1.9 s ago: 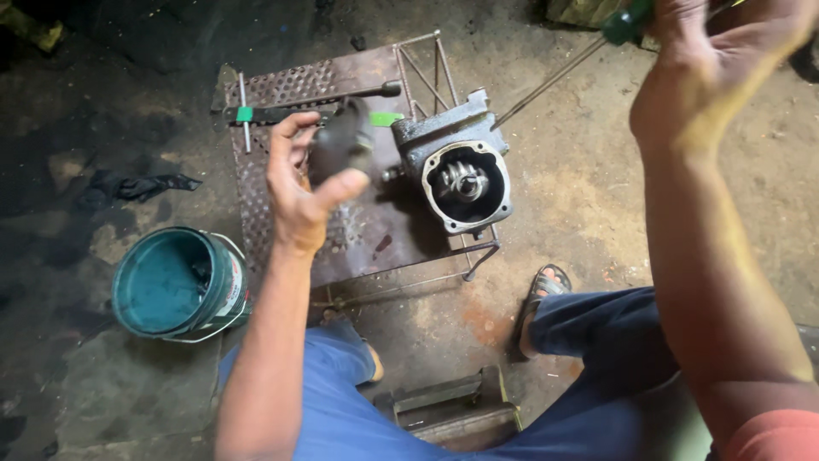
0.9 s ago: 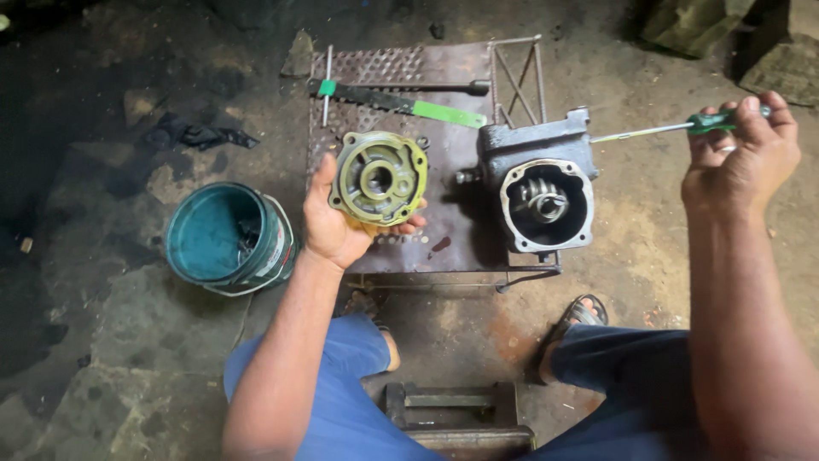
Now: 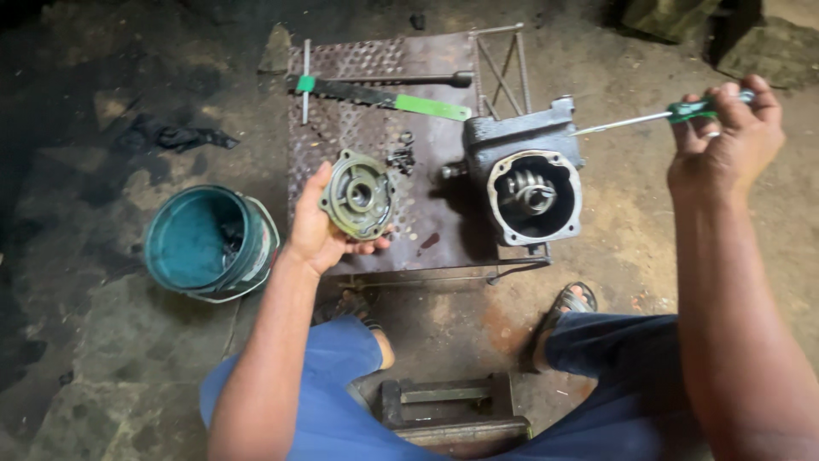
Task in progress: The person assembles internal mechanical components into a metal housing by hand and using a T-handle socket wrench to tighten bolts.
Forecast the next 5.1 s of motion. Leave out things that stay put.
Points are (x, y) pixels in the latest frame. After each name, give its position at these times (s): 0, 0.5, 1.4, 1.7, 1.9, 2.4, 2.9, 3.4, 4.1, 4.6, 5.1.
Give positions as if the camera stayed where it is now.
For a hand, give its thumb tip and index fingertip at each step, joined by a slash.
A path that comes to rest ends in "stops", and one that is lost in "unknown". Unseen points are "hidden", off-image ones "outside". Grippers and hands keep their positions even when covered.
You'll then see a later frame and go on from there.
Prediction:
round metal cover plate: (360, 196) (355, 193) (352, 188) (354, 189) (353, 191) (348, 192) stops
green-handled screwdriver: (663, 115) (667, 115) (676, 115) (679, 114) (680, 114) (680, 107) (571, 164) (441, 187) (398, 181) (422, 189) (425, 187)
left hand: (320, 164)/(382, 192) (317, 159)/(379, 187) (333, 176)/(332, 180) (336, 179)/(328, 178) (334, 180)/(323, 177) (334, 186)/(306, 172) (416, 176)/(416, 161) (432, 183)/(444, 196) (409, 172)/(402, 163) (436, 198)/(415, 180) (434, 202)/(411, 188)
right hand: (722, 90)/(755, 75) (733, 91)/(762, 77) (747, 87)/(777, 74) (749, 85)/(780, 74) (752, 83)/(784, 72) (753, 81)/(791, 65) (606, 158)/(656, 144) (450, 274)/(448, 269) (602, 160)/(613, 157) (638, 139)/(648, 137) (633, 143)/(644, 142)

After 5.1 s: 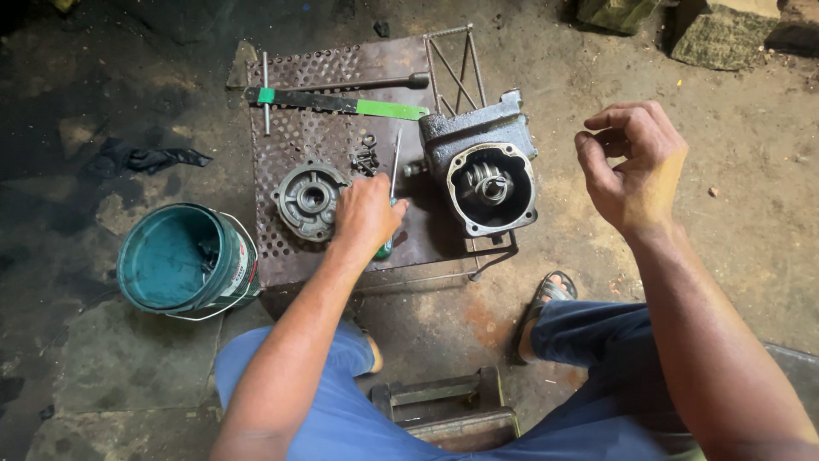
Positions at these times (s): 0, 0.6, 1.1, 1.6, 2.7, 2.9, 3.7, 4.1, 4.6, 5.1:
T-handle socket wrench: (346, 86) (346, 86) (346, 86) (346, 86) (346, 86) (346, 86) (346, 86) (348, 94) (278, 2) (263, 35)
left hand: (406, 204)/(383, 192) (398, 201)/(379, 187) (476, 231)/(446, 178) (482, 240)/(454, 179) (482, 241)/(461, 186) (463, 214)/(447, 178) (302, 102)/(303, 92) (348, 97)/(345, 86) (281, 13)/outside (264, 41)/(267, 27)
right hand: (586, 133)/(595, 131) (583, 131)/(592, 126) (543, 143)/(539, 156) (539, 148)/(537, 158) (538, 117)/(533, 128) (536, 119)/(535, 129) (546, 119)/(541, 117) (575, 112)/(572, 111) stops

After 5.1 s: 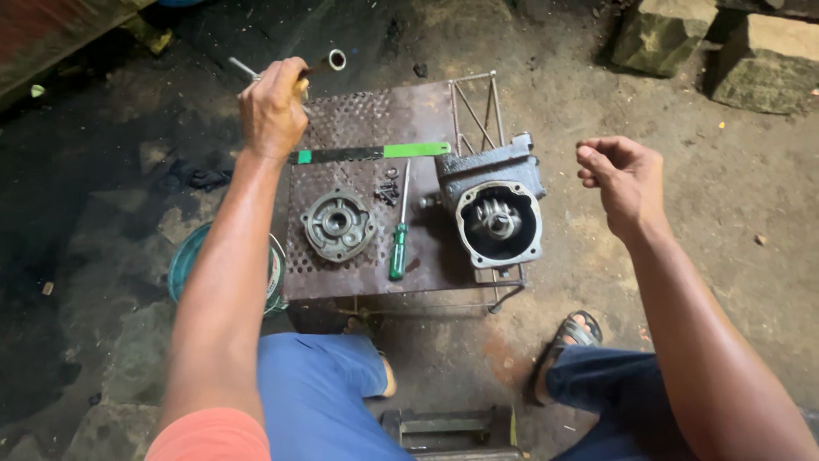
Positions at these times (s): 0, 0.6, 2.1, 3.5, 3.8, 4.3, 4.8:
T-handle socket wrench: (294, 76) (548, 71) (622, 167) (638, 172) (628, 170) (627, 168) (612, 161)
left hand: (297, 80)/(299, 68) (574, 68)/(544, 65) (528, 235)/(471, 140) stops
right hand: (584, 151)/(582, 148) (673, 133)/(649, 99) (703, 127)/(746, 118) (759, 75)/(731, 126) (729, 91)/(720, 131) (715, 108)/(717, 131) (740, 148)/(693, 133)

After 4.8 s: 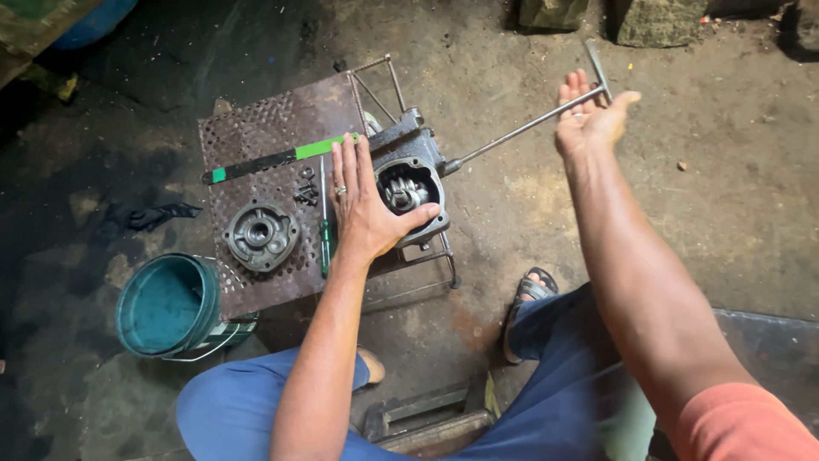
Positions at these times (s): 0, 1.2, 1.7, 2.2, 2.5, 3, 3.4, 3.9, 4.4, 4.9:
T-handle socket wrench: (525, 128) (527, 129) (535, 101) (523, 93) (526, 92) (528, 94) (526, 90) (525, 93) (528, 93) (526, 100)
left hand: (436, 212)/(358, 136) (431, 209)/(355, 136) (402, 239)/(346, 187) (406, 248)/(350, 192) stops
right hand: (636, 92)/(594, 86) (586, 91)/(582, 90) (604, 57)/(600, 60) (585, 44)/(582, 47) (583, 41)/(583, 49) (581, 42)/(586, 56) (584, 43)/(585, 54) (581, 43)/(586, 53) (579, 53)/(610, 34) (655, 30)/(613, 48)

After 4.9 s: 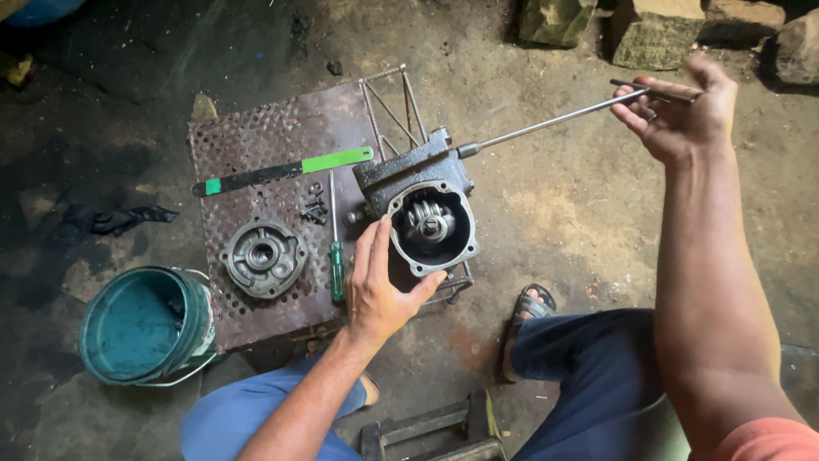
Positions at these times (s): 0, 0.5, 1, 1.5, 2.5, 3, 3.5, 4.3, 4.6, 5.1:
T-handle socket wrench: (555, 120) (554, 119) (555, 121) (546, 118) (548, 120) (549, 110) (553, 124) (538, 116) (536, 112) (528, 118)
right hand: (701, 61)/(650, 74) (669, 88)/(651, 83) (668, 101)/(651, 82) (627, 117)/(621, 83) (656, 68)/(637, 74) (653, 79)/(632, 61) (653, 79)/(628, 90) (653, 77)/(629, 70) (656, 72)/(632, 62) (647, 77)/(626, 65)

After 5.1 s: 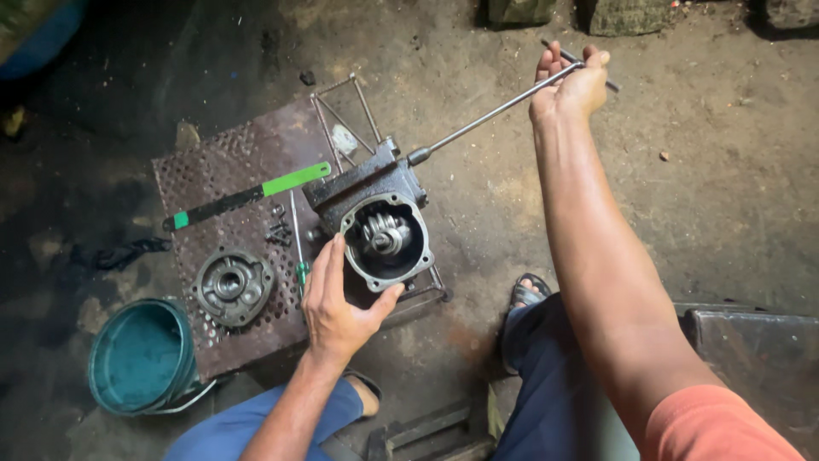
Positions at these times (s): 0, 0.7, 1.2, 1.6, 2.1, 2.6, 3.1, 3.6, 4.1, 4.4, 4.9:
T-handle socket wrench: (495, 111) (495, 117) (493, 118) (494, 127) (493, 135) (495, 126) (492, 119) (491, 120) (493, 120) (509, 116) (516, 128)
right hand: (612, 54)/(590, 43) (607, 59)/(585, 52) (589, 56)/(581, 52) (610, 71)/(582, 70) (553, 85)/(570, 98) (591, 72)/(570, 68) (553, 70)/(532, 73) (537, 81)/(536, 79) (547, 77)/(544, 73) (568, 66)/(566, 65) (574, 75)/(569, 77)

